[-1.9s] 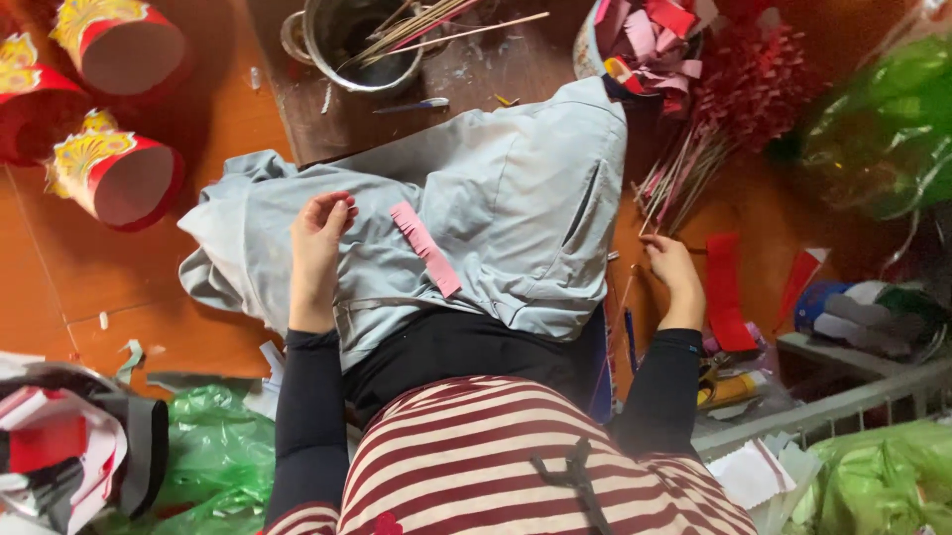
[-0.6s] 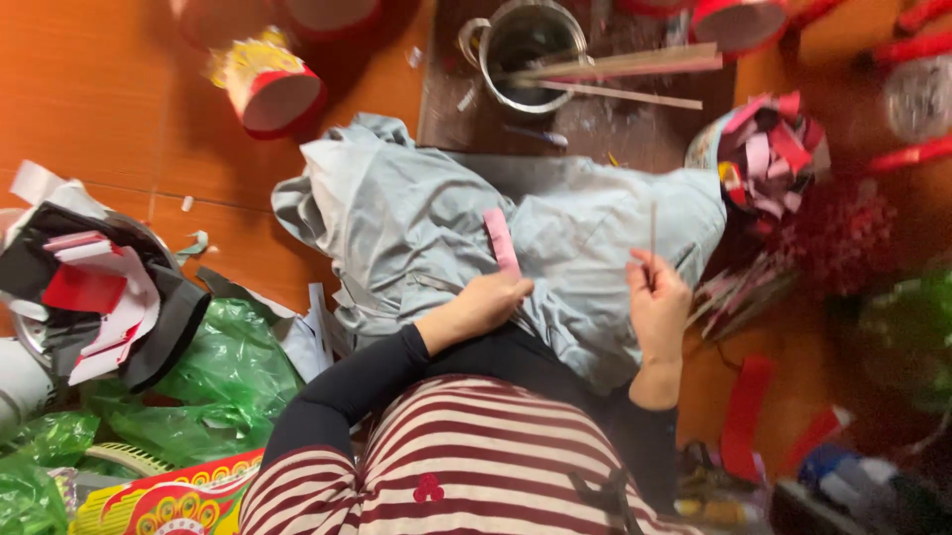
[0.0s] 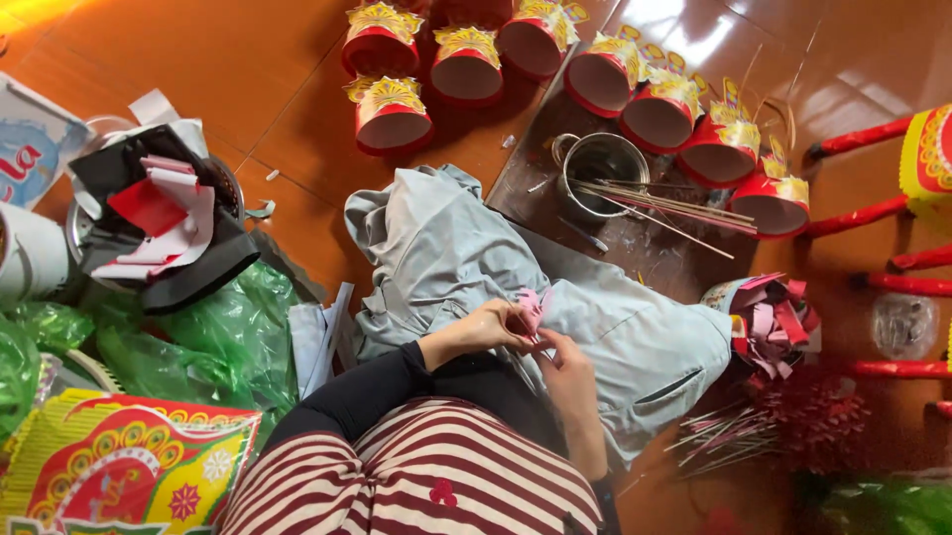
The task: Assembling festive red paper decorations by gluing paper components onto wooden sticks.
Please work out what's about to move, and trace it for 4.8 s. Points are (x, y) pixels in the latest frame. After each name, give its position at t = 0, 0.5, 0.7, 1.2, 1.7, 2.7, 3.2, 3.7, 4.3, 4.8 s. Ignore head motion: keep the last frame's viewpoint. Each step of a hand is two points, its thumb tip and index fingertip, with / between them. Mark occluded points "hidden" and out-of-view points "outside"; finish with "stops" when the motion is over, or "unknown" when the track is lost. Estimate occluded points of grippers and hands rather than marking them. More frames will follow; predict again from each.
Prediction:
red fringed paper strip: (530, 308) (508, 239) (491, 211) (555, 329) (530, 288) (526, 296) (542, 303) (551, 307) (547, 305) (532, 270)
pink-backed red fringed paper strip: (533, 309) (528, 340) stops
thin wooden stick: (571, 349) (499, 338) (493, 332) (529, 317) (572, 300) (554, 308) (548, 294) (563, 312) (563, 314) (551, 294)
left hand: (531, 346)/(533, 335) (470, 237)/(476, 233) (454, 219)/(461, 214) (547, 333)/(553, 327) (529, 284)/(533, 279) (523, 275)/(528, 271) (541, 292)/(548, 271) (549, 296)/(556, 292) (550, 284)/(555, 285) (542, 277)/(544, 271)
right hand: (536, 355)/(539, 328) (532, 365)/(528, 359) (525, 369)/(526, 346) (554, 339)/(558, 327) (567, 329)/(571, 311) (563, 327)/(556, 310) (559, 312)/(549, 289) (559, 316)/(553, 293) (558, 313)/(560, 299) (565, 316)/(565, 313)

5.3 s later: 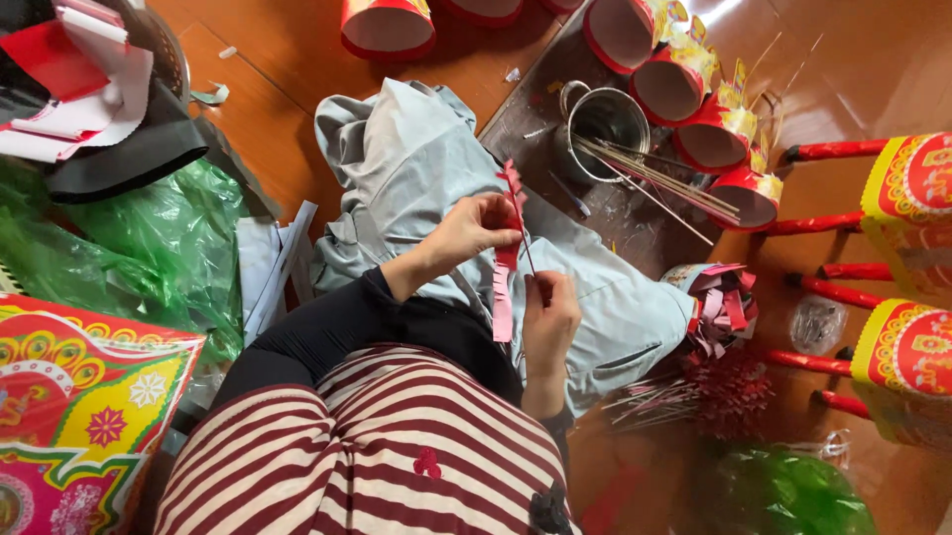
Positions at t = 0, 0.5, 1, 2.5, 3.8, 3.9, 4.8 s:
red fringed paper strip: (510, 215) (509, 212) (502, 189) (472, 164) stops
thin wooden stick: (524, 238) (519, 233) (511, 215) (478, 207) (485, 206) stops
thin wooden stick: hidden hidden hidden (609, 215) (530, 270) (527, 277) (518, 280)
left hand: (520, 232)/(517, 226) (515, 244)/(522, 241) (509, 230)/(514, 211) (478, 197)/(481, 195) (479, 184)/(476, 177) stops
right hand: (530, 278)/(540, 274) (528, 274)/(534, 273) (523, 271)/(525, 273) (616, 247)/(613, 233) (536, 290)/(535, 277) (535, 289)/(534, 277) (530, 283)/(526, 277)

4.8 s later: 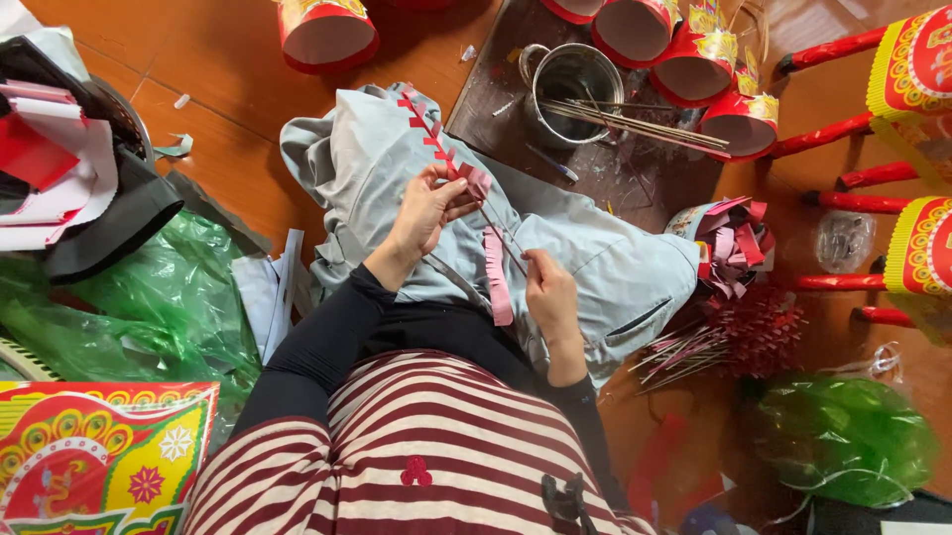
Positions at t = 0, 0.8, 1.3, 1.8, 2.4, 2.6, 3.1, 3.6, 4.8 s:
red fringed paper strip: (442, 149) (444, 150) (450, 138) (434, 148) (454, 144) (452, 144) (451, 135) (484, 130) (503, 103)
thin wooden stick: (469, 190) (467, 187) (468, 179) (461, 188) (474, 182) (474, 182) (476, 182) (493, 172) (492, 174)
thin wooden stick: (521, 259) (520, 264) (516, 264) (514, 268) (517, 263) (516, 258) (514, 250) (527, 233) (525, 235)
left hand: (461, 177)/(456, 173) (470, 189)/(458, 168) (476, 191)/(461, 164) (483, 192)/(469, 159) (478, 192)/(486, 189) (479, 187)/(486, 192) (483, 188)/(487, 194) (490, 189)/(502, 196) (488, 189)/(494, 179)
right hand: (533, 259)/(528, 254) (514, 263)/(515, 253) (515, 264)/(519, 260) (500, 274)/(508, 262) (515, 262)/(513, 259) (511, 261)/(520, 254) (512, 264)/(520, 248) (515, 256)/(507, 252) (538, 267)/(532, 238)

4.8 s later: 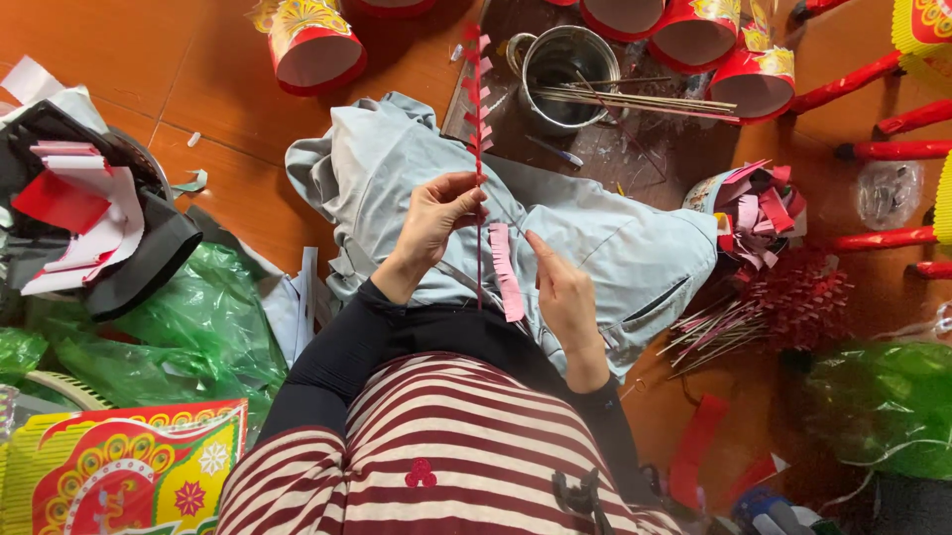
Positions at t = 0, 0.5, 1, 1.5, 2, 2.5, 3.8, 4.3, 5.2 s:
red fringed paper strip: (478, 104) (464, 112) (443, 122) (890, 263) hidden hidden hidden hidden hidden
pink-backed red fringed paper strip: (504, 272) (504, 272) (504, 272) (504, 272) (504, 272) (504, 272) hidden (500, 243) (524, 217)
thin wooden stick: (479, 175) (481, 176) (475, 190) (835, 304) hidden hidden hidden hidden hidden
thin wooden stick: (519, 230) (626, 267) (720, 299) (805, 328) (685, 255) (732, 326) (605, 267) (540, 253) (533, 258)
left hand: (476, 190)/(482, 180) (480, 192)/(483, 181) (477, 187)/(476, 189) (506, 220)/(511, 204) (612, 329)/(635, 287) (481, 218)/(491, 224) (508, 251)/(527, 241) (500, 213)/(500, 197) (498, 212)/(504, 215)
right hand: (537, 260)/(526, 232) (502, 274)/(516, 250) (526, 283)/(533, 265) (781, 361)/(788, 355) (668, 280)/(649, 266) (752, 320)/(730, 296) (604, 282)/(614, 250) (555, 290)/(555, 259) (546, 283)/(545, 263)

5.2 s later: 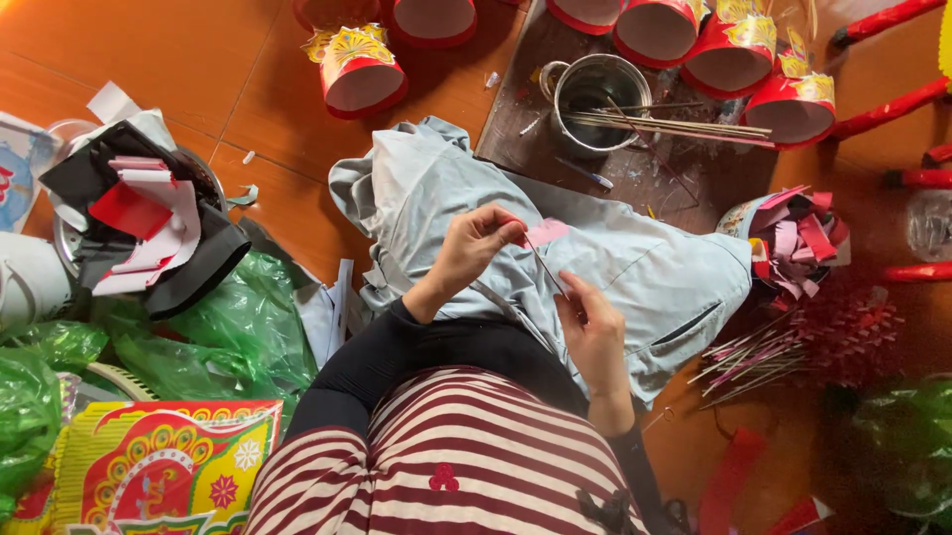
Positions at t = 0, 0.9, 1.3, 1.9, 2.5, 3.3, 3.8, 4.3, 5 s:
pink-backed red fringed paper strip: (544, 232) (527, 228) (528, 241) (530, 230) (521, 227) (505, 197) (512, 180) (470, 175) (468, 180)
thin wooden stick: (549, 272) (546, 258) (549, 260) (544, 256) (535, 250) (524, 237) (515, 214) (483, 227) (485, 230)
thin wooden stick: hidden hidden hidden hidden hidden hidden hidden (685, 151) (677, 181)
left hand: (516, 227)/(521, 230) (532, 237)/(535, 230) (537, 243)/(538, 241) (542, 250)/(539, 246) (536, 246)/(534, 250) (511, 229)/(510, 229) (499, 200)/(508, 203) (478, 214)/(479, 210) (477, 215)/(479, 211)
right hand: (563, 297)/(561, 277) (554, 277)/(559, 272) (553, 275)/(556, 266) (553, 271)/(555, 268) (550, 268)/(554, 267) (546, 270)/(550, 262) (528, 251)/(525, 243) (645, 170)/(642, 174) (636, 174)/(636, 166)

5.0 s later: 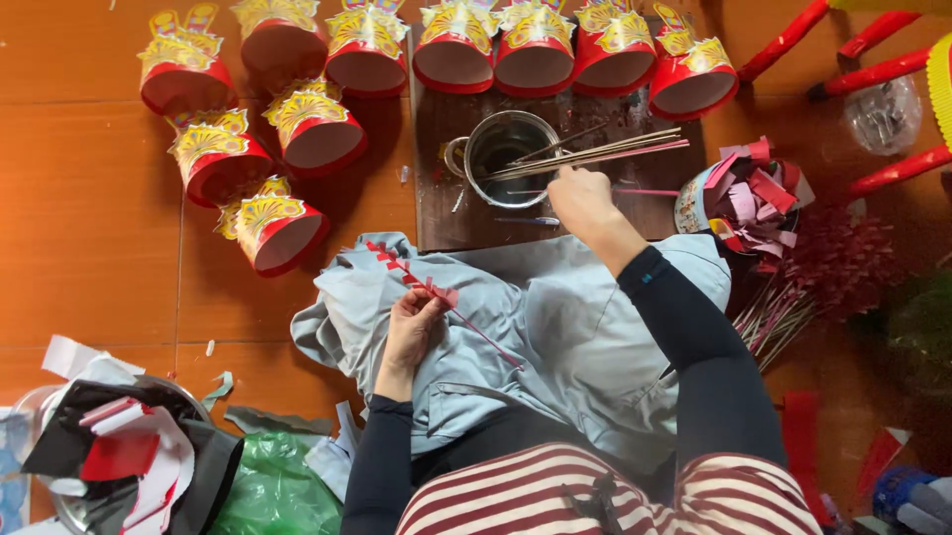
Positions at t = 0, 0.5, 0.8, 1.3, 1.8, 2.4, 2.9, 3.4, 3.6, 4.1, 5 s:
pink-backed red fringed paper strip: (412, 276) (403, 269) (407, 262) (414, 272) (410, 272) (423, 262) (419, 260) (423, 263) (416, 262) (670, 174) hidden
thin wooden stick: (449, 308) (441, 302) (462, 293) (462, 309) (459, 306) (472, 308) (466, 300) (470, 305) (468, 301) (666, 247) hidden
thin wooden stick: (602, 189) (590, 254) (530, 326) (536, 343) (536, 337) (541, 357) (550, 365) (565, 374) (560, 368) (670, 274) (807, 157)
left hand: (436, 297)/(437, 293) (426, 290)/(428, 284) (434, 281)/(436, 275) (445, 292)/(448, 286) (440, 290)/(442, 284) (459, 294)/(459, 285) (464, 295)/(455, 277) (468, 294)/(453, 273) (460, 290)/(437, 268) (477, 288)/(492, 264) (465, 306)/(486, 302)
right hand: (563, 197)/(560, 190) (592, 272)/(583, 262) (550, 346)/(542, 328) (543, 349)/(533, 335) (543, 350)/(540, 340) (524, 350)/(525, 348) (531, 356)/(526, 348) (537, 367)/(536, 351) (543, 363)/(543, 357) (661, 330)/(661, 323) (777, 175)/(785, 180)

